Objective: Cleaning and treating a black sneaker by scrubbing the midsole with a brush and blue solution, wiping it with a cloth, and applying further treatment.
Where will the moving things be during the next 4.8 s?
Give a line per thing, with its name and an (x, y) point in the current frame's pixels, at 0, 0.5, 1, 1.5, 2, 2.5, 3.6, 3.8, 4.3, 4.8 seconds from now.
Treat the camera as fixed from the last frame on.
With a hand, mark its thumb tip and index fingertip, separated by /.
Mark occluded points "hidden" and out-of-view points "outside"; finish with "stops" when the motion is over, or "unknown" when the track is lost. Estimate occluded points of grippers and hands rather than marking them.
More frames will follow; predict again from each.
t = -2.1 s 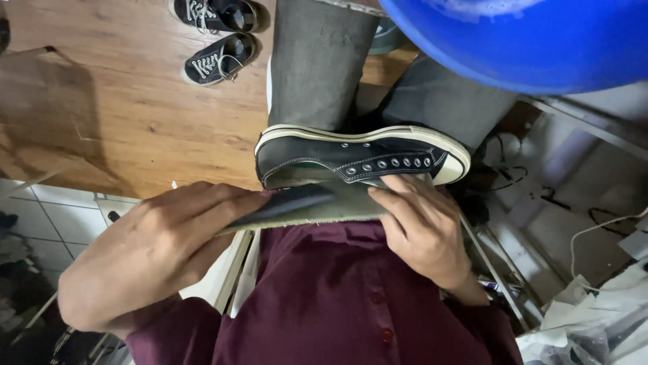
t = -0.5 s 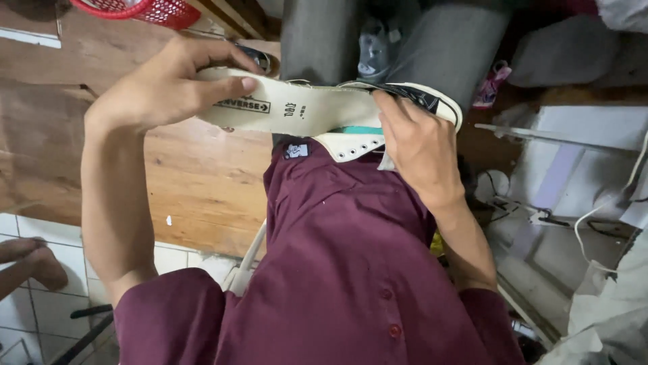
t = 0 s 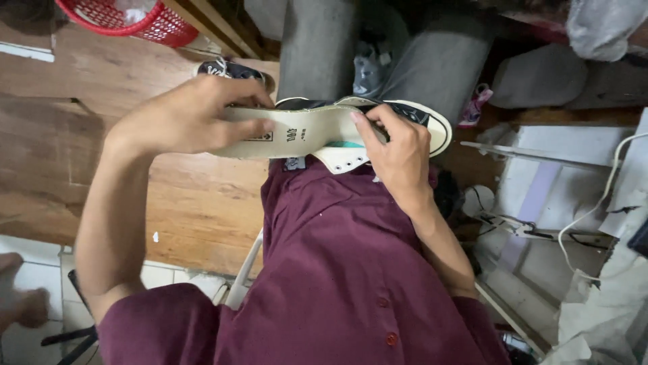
black unlaced sneaker: (356, 132) (375, 125) (379, 124) (386, 113) (389, 119) (393, 119) (390, 123) (396, 120) (365, 117) (385, 148)
cream Converse insole: (299, 134) (312, 134) (316, 144) (328, 142) (342, 138) (328, 147) (345, 148) (339, 150) (428, 138) (638, 208)
left hand: (271, 127)/(268, 117) (316, 124)/(292, 132) (341, 130)/(330, 141) (329, 134)/(320, 133) (344, 127)/(326, 130) (350, 124)/(356, 126) (348, 127)/(343, 137) (337, 138)/(336, 144) (402, 160)/(406, 144) (409, 126)/(474, 111)
right hand: (355, 116)/(368, 127) (450, 118)/(468, 109) (449, 115)/(462, 112) (464, 86)/(473, 82) (454, 103)/(470, 94) (420, 137)/(447, 135) (456, 139)/(469, 126) (473, 134)/(480, 129) (449, 197)/(476, 169) (583, 226)/(635, 194)

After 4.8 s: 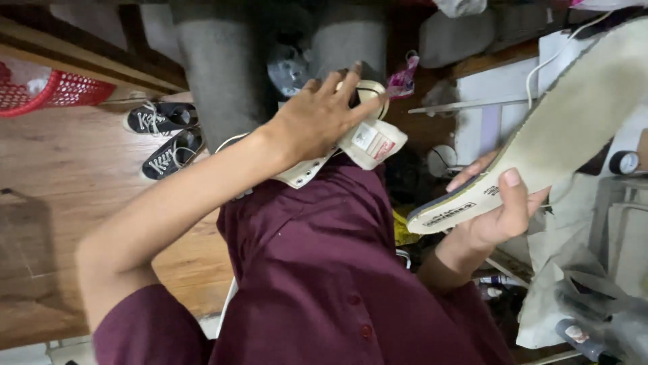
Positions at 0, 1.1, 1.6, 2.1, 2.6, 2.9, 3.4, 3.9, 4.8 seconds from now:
black unlaced sneaker: (314, 152) (284, 187) (298, 156) (288, 156) (296, 150) (286, 143) (289, 147) (285, 143) (274, 145)
cream Converse insole: (542, 142) (492, 195) (367, 184) (358, 147) (373, 174) (356, 171) (343, 174) (324, 167) (315, 167)
left hand: (330, 124)/(381, 93) (244, 170)/(116, 143) (260, 179)/(223, 157) (281, 152)/(272, 118) (283, 130)/(277, 136) (270, 135)/(265, 150) (269, 140)/(272, 148) (263, 137)/(265, 139) (259, 141)/(265, 145)
right hand: (502, 172)/(537, 129) (464, 231)/(467, 184) (390, 201)/(372, 170) (384, 154)/(357, 142) (347, 165)/(334, 142) (351, 166)/(330, 151) (324, 159)/(346, 168) (295, 157)/(307, 162) (300, 156)/(313, 159)

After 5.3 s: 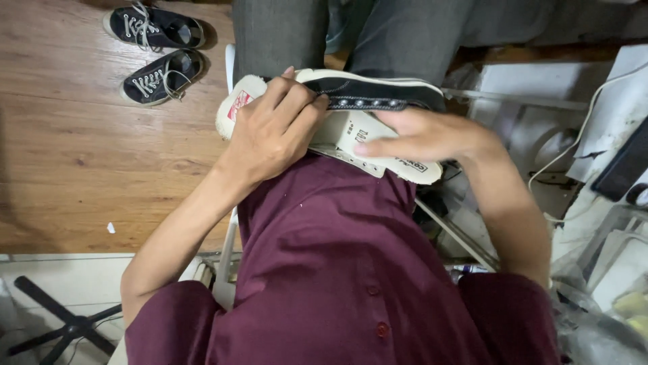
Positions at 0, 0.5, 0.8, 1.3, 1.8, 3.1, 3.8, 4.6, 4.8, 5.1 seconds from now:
black unlaced sneaker: (339, 109) (344, 115) (344, 108) (379, 107) (359, 107) (374, 106) (370, 106) (358, 108) (349, 104) (347, 106)
cream Converse insole: (359, 137) (357, 140) (351, 127) (396, 120) (436, 130) (391, 116) (392, 118) (396, 119) (394, 117) (392, 114)
left hand: (318, 97)/(318, 103) (329, 113)/(329, 120) (322, 102)/(320, 102) (381, 121)/(384, 112) (432, 115)/(440, 106) (379, 113)/(400, 69) (391, 105)/(408, 69) (394, 168)/(386, 128) (395, 178)/(386, 129) (397, 178)/(382, 129)
right hand: (359, 144)/(348, 127) (378, 150)/(363, 135) (387, 125)/(399, 121) (440, 135)/(455, 120) (454, 139)/(470, 129) (447, 114)/(463, 105) (437, 109)/(461, 99) (436, 109)/(455, 90) (397, 108)/(450, 88) (384, 117)/(441, 88)

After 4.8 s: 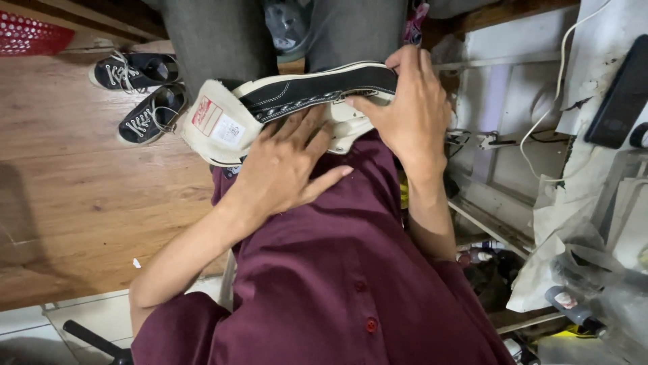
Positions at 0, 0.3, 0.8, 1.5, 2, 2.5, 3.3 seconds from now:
black unlaced sneaker: (294, 106) (294, 108) (287, 113) (268, 129) (265, 132) (259, 142) (259, 154)
cream Converse insole: (341, 109) (341, 107) (325, 119) (276, 137) hidden hidden hidden
left hand: (351, 170)/(335, 123) (357, 169)/(335, 124) (337, 179)/(323, 133) (218, 164)/(168, 132) (303, 176)/(304, 158) (251, 172)/(251, 158) (212, 168)/(193, 160)
right hand: (348, 100)/(393, 69) (337, 111)/(383, 71) (338, 117)/(371, 65) (304, 123)/(310, 93) (324, 154)/(292, 138) (324, 152)/(300, 123) (304, 157)/(300, 149)

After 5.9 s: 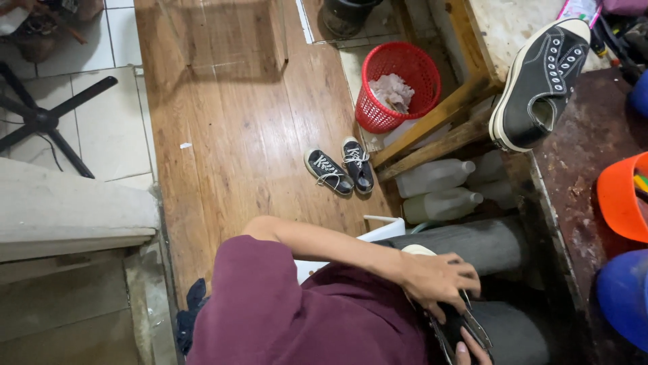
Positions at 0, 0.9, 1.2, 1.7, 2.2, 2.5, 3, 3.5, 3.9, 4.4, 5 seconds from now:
black unlaced sneaker: (451, 309) (484, 307) (510, 300) (493, 312) (513, 320) (531, 317) (528, 318) (526, 320) (520, 330) (500, 336) (502, 355)
left hand: (443, 324)/(462, 314) (449, 257)/(448, 241) (493, 250)/(499, 232) (488, 246)/(473, 247) (495, 310)/(494, 300) (530, 320)/(510, 307) (528, 309)/(512, 295) (527, 308)/(512, 297) (512, 315)/(498, 300) (495, 322)/(483, 321) (477, 319)/(466, 315)
right hand: (460, 343)/(460, 329) (525, 362)/(541, 356) (519, 350)/(550, 352) (501, 363)/outside (535, 361)/outside outside outside outside outside outside outside

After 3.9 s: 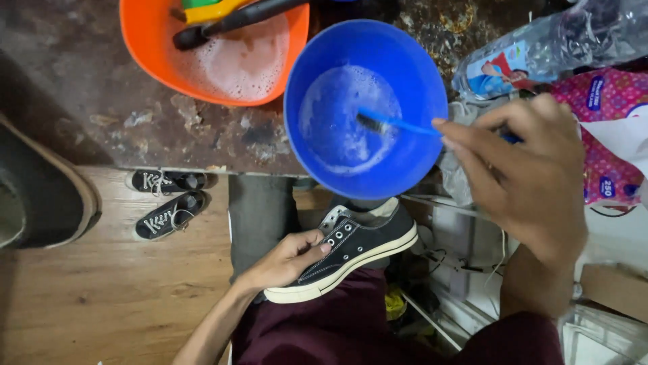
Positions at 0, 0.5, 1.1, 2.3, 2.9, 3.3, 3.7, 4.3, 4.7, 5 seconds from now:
black unlaced sneaker: (344, 248) (345, 265) (356, 289) (343, 287) (352, 281) (357, 275) (349, 270) (344, 272) (352, 279) (352, 285)
blue toothbrush: (430, 131) (411, 225) (394, 309) (399, 265) (377, 285) (392, 267) (398, 261) (407, 252) (407, 261) (406, 268)
left hand: (329, 246)/(309, 258) (330, 266)/(326, 274) (314, 309)/(309, 307) (345, 280)/(349, 277) (345, 264)/(345, 264) (344, 258)/(340, 259) (348, 251)/(353, 250) (341, 257)/(338, 261) (350, 268)/(346, 267) (350, 267)/(358, 276)
right hand: (445, 137)/(444, 124) (477, 157)/(498, 162) (400, 308)/(408, 302) (416, 246)/(419, 263) (398, 260)/(400, 278) (422, 250)/(422, 265) (424, 241)/(425, 259) (437, 232)/(438, 252) (431, 242)/(434, 260) (433, 254)/(435, 274)

